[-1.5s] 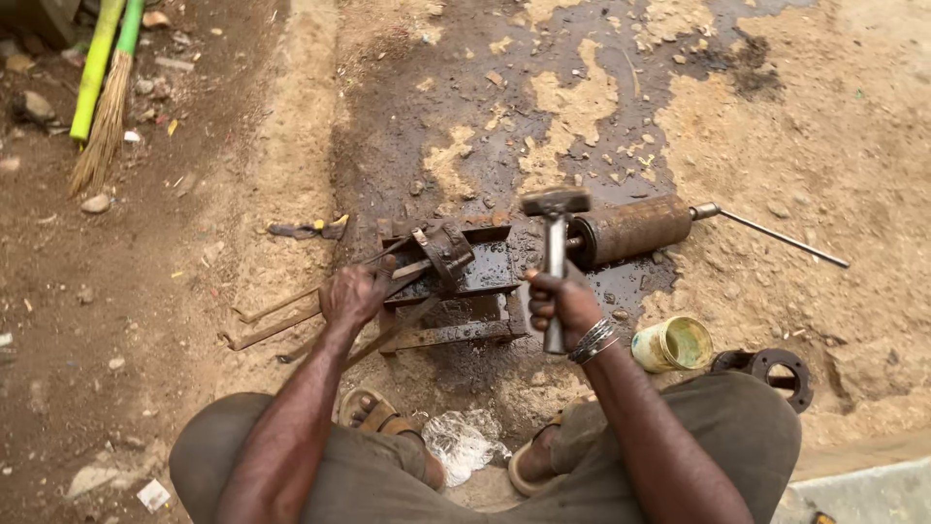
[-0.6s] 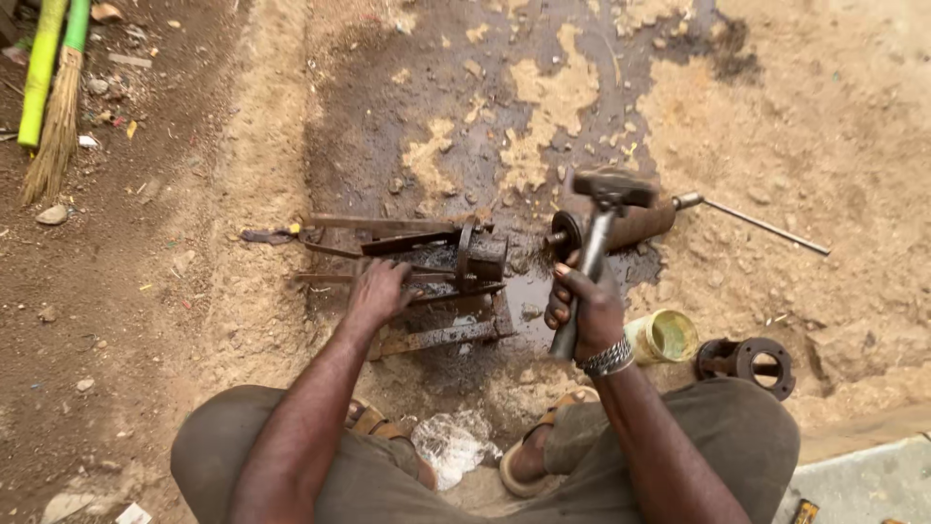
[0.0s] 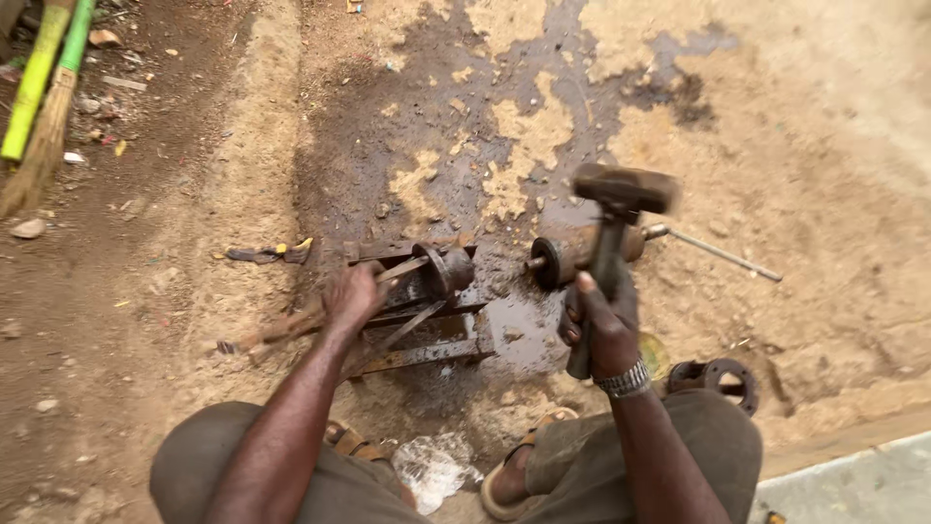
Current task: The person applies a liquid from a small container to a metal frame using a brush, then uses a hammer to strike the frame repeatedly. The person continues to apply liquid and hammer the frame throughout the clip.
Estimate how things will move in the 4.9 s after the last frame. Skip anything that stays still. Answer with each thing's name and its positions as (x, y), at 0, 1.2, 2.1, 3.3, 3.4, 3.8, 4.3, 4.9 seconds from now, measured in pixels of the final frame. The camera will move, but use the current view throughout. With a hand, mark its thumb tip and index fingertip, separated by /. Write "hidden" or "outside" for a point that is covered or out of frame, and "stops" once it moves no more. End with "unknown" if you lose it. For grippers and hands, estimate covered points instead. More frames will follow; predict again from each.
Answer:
steel-handled club hammer: (608, 242) (684, 250) (483, 286) (515, 284) (579, 253) (482, 285) (458, 297) (471, 290)
rusty metal hub with long flat bars: (386, 291) (389, 297) (380, 283) (370, 290) (372, 296) (360, 294) stops
left hand: (399, 280)/(380, 267) (399, 282)/(370, 296) (380, 265)/(365, 265) (371, 272)/(347, 305) (376, 273)/(349, 302) (363, 272)/(342, 307) (358, 269)/(338, 299) (365, 274)/(345, 307)
right hand: (580, 282)/(585, 267) (627, 280)/(642, 266) (475, 310)/(473, 310) (498, 311)/(499, 319) (546, 273)/(552, 266) (477, 319)/(475, 311) (450, 332)/(447, 321) (465, 327)/(462, 316)

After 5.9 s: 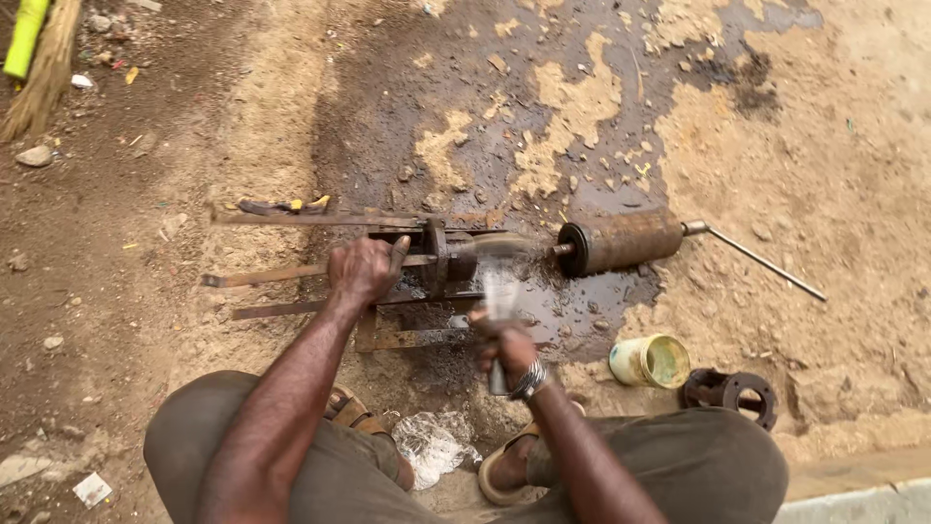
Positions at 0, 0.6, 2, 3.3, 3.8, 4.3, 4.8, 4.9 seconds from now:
steel-handled club hammer: (499, 291) (486, 289) (597, 307) (561, 321) (553, 321) (548, 321) (728, 283) (818, 308)
rusty metal hub with long flat bars: (386, 265) (383, 264) (373, 259) (396, 256) (404, 272) (404, 261) (398, 256) (399, 249)
left hand: (397, 238)/(369, 265) (406, 235)/(377, 263) (376, 296)/(383, 289) (427, 244)/(423, 246) (449, 238)/(440, 239) (439, 272)/(443, 258) (391, 280)/(364, 270) (352, 282)/(337, 262)
right hand: (503, 296)/(495, 293) (490, 305)/(482, 309) (575, 329)/(577, 330) (548, 346)/(545, 339) (540, 348)/(539, 341) (537, 346)/(535, 343) (660, 304)/(684, 290) (710, 296)/(746, 294)

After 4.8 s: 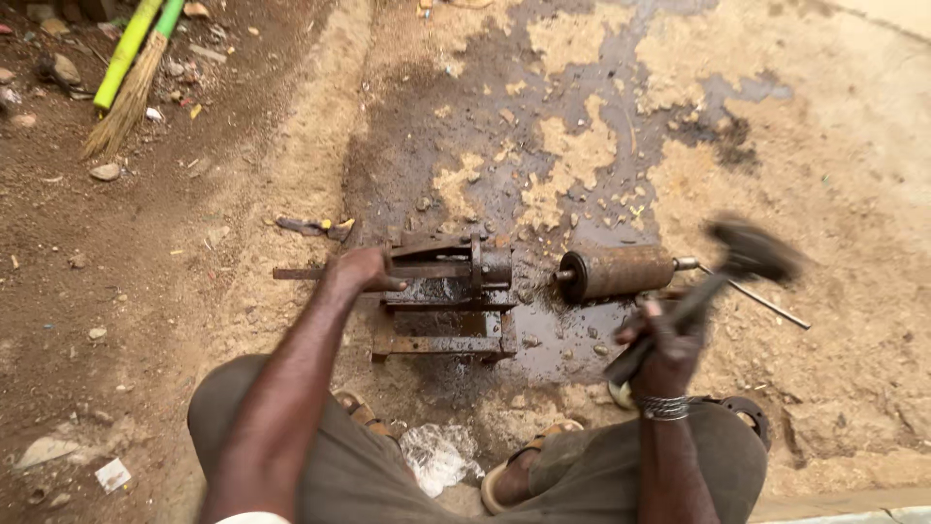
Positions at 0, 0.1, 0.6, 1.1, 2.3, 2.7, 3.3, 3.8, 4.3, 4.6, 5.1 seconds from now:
steel-handled club hammer: (708, 288) (782, 305) (567, 310) (549, 306) (629, 306) (511, 309) (599, 310) (512, 308) (505, 316) (635, 298) (604, 295)
rusty metal hub with long flat bars: (416, 271) (417, 265) (412, 267) (410, 262) (395, 277) (387, 272) (426, 267) (414, 267) (414, 271) (409, 275) (402, 280)
left hand: (409, 291)/(384, 283) (374, 293)/(361, 274) (363, 271)/(338, 267) (346, 242)/(310, 271) (335, 257)/(310, 282) (344, 258)/(309, 283) (425, 248)/(402, 255) (412, 244)/(381, 267) (410, 249)/(379, 271) (406, 257)/(376, 279) (399, 254)/(379, 243)
right hand: (651, 308)/(672, 295) (693, 298)/(723, 295) (544, 312)/(547, 313) (526, 319)/(531, 312) (584, 301)/(589, 304) (487, 328)/(494, 327) (572, 321)/(576, 323) (487, 318)/(488, 310) (486, 325)/(488, 325) (576, 302)/(586, 301) (564, 305)/(569, 303)

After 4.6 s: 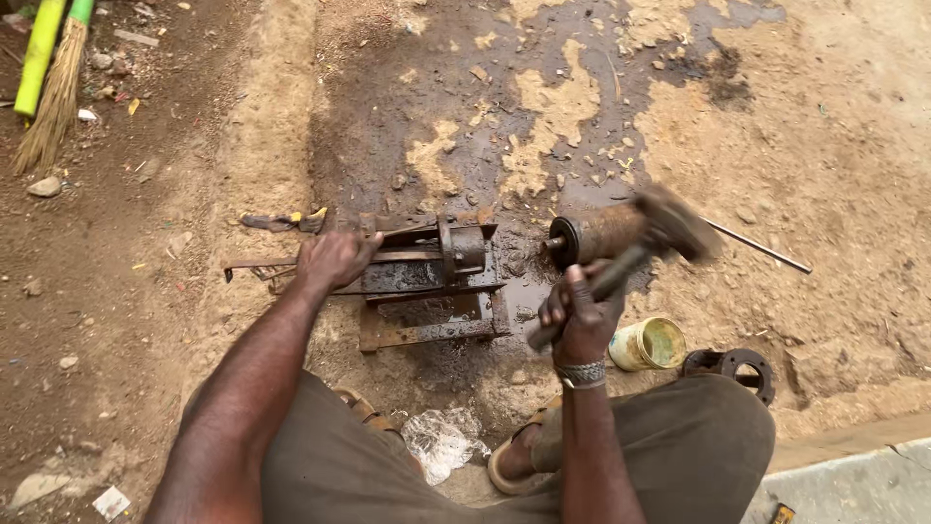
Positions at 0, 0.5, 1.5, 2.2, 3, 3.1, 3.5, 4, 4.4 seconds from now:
steel-handled club hammer: (628, 262) (595, 261) (538, 257) (591, 292) (597, 277) (597, 284) (806, 292) (530, 304) (511, 310)
rusty metal hub with long flat bars: (388, 258) (381, 264) (359, 262) (358, 272) (420, 254) (424, 248) (418, 258) (411, 264) (413, 265)
left hand: (382, 239)/(353, 265) (374, 237)/(353, 226) (361, 253)/(345, 269) (358, 256)/(340, 265) (429, 199)/(391, 209) (432, 204)/(410, 183) (435, 283)/(426, 276) (431, 259)/(414, 287) (427, 250)/(406, 283)
right hand: (566, 272)/(576, 269) (553, 276)/(558, 273) (508, 275)/(498, 290) (515, 284)/(498, 296) (586, 289)/(572, 295) (587, 293)/(573, 296) (728, 300)/(750, 284) (511, 325)/(515, 312) (516, 303)/(517, 310)

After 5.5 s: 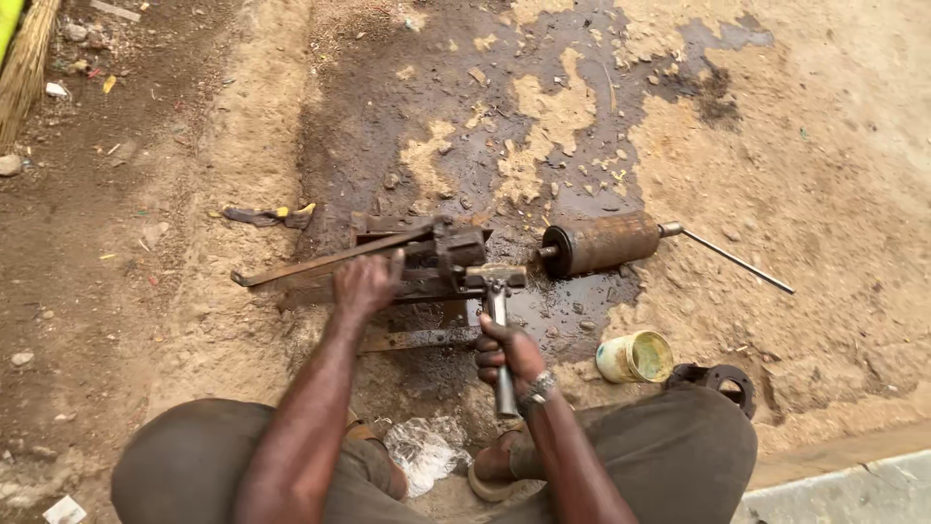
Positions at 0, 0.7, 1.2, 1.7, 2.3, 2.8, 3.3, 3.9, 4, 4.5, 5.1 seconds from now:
steel-handled club hammer: (498, 313) (567, 294) (538, 301) (496, 305) (588, 295) (611, 289) (588, 316) (509, 302) (483, 303) (487, 305) (509, 297)
rusty metal hub with long flat bars: (390, 269) (382, 261) (376, 268) (368, 265) (392, 261) (408, 259) (404, 260) (392, 262) (384, 261) (375, 262) (369, 262)
left hand: (412, 245)/(388, 278) (404, 250)/(382, 282) (394, 253)/(372, 286) (402, 253)/(378, 269) (434, 171)/(408, 190) (425, 248)/(407, 240) (425, 247)/(404, 246) (400, 241)/(374, 260) (391, 231)/(359, 264) (395, 226)/(353, 226) (385, 227)/(353, 259)
right hand: (483, 325)/(483, 318) (546, 316)/(548, 311) (519, 315)/(522, 320) (471, 318)/(481, 312) (566, 299)/(571, 303) (574, 290)/(586, 284) (549, 282)/(556, 272) (481, 300)/(491, 300) (466, 317)/(471, 304) (468, 319)/(473, 311) (487, 323)/(495, 306)

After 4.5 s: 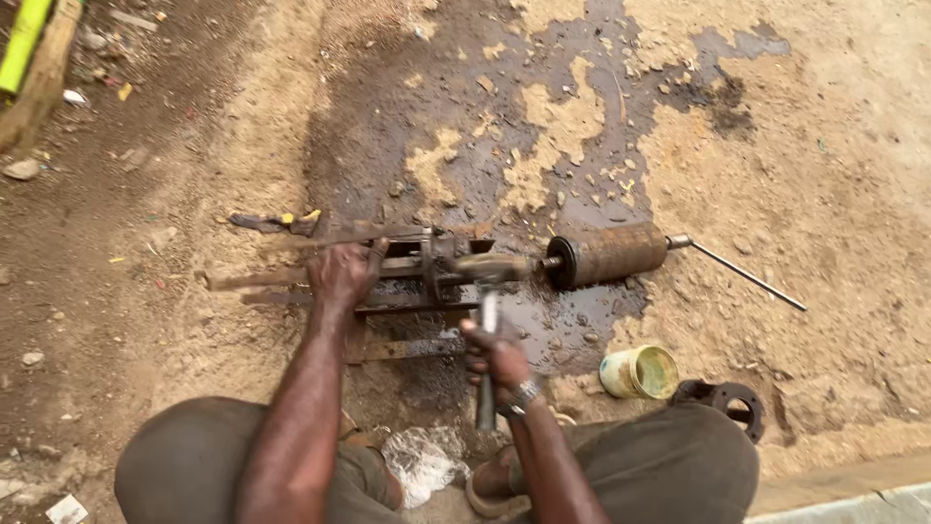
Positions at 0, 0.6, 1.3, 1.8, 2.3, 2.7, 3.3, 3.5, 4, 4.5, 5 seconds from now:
steel-handled club hammer: (489, 313) (511, 305) (623, 298) (569, 284) (452, 312) (550, 301) (557, 296) (556, 295) (712, 302) (577, 296) (522, 279)
rusty metal hub with long flat bars: (378, 268) (372, 268) (363, 275) (355, 272) (337, 272) (366, 271) (391, 276) (384, 276) (377, 288) (362, 288) (358, 289)
left hand: (398, 232)/(357, 231) (389, 233)/(357, 265) (389, 240)/(358, 272) (382, 237)/(361, 258) (376, 235)/(353, 242) (403, 202)/(370, 235) (428, 301)/(414, 298) (439, 275)/(413, 283) (415, 250)/(393, 280) (390, 246)/(368, 280) (384, 247)/(371, 280)
right hand: (469, 327)/(475, 319) (489, 331)/(497, 314) (582, 294)/(574, 297) (532, 292)/(530, 292) (431, 333)/(439, 326) (523, 312)/(532, 307) (550, 291)/(536, 290) (549, 289)/(539, 288) (669, 301)/(672, 287) (559, 296)/(556, 298) (496, 304)/(501, 287)

